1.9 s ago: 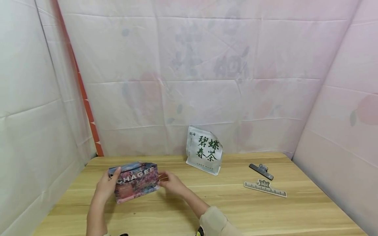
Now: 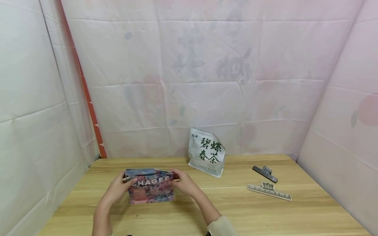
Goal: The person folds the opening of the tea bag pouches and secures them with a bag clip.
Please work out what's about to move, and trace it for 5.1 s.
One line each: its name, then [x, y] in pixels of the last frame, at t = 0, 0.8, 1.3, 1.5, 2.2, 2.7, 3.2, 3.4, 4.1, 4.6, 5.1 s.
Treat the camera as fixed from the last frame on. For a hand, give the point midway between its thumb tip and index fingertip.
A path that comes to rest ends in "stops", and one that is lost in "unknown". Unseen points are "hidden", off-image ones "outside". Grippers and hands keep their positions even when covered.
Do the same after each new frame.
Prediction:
colorful CHAGEE tea pouch: [149, 186] [160, 183] [163, 182] stops
left hand: [135, 176] [147, 174] [149, 172] [149, 171] [164, 164] [175, 167] stops
right hand: [173, 181] [183, 179] [186, 179] [186, 180] [184, 173] [183, 173] [181, 175] stops

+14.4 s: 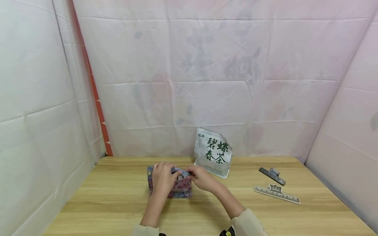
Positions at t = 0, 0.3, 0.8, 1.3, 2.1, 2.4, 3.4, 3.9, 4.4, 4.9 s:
right hand: [191, 179] [193, 178] [193, 178] [191, 178] [190, 178] [190, 178] [190, 178] [189, 176] [195, 175] [207, 174]

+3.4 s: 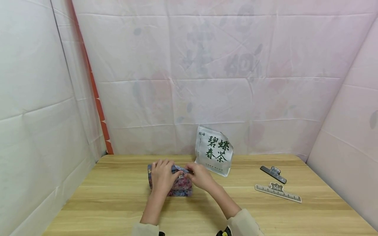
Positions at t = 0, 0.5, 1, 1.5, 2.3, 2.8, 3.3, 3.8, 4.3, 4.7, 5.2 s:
right hand: [190, 177] [190, 175] [196, 174] [208, 173] [225, 173] [236, 174] [250, 177] [268, 180] [279, 186] [282, 189] [284, 188]

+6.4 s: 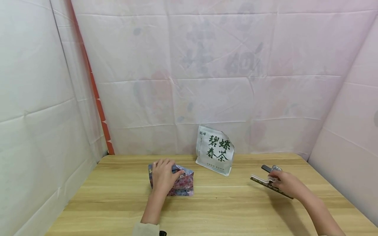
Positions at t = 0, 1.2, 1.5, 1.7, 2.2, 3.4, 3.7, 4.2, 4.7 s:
long white piano-key bag clip: [271, 186] [258, 183] [255, 183] [254, 182] [247, 182] [234, 177] [231, 176] [224, 175] [221, 174]
right hand: [278, 184] [266, 182] [263, 181] [261, 181] [255, 180] [244, 175] [241, 174] [236, 174] [232, 172]

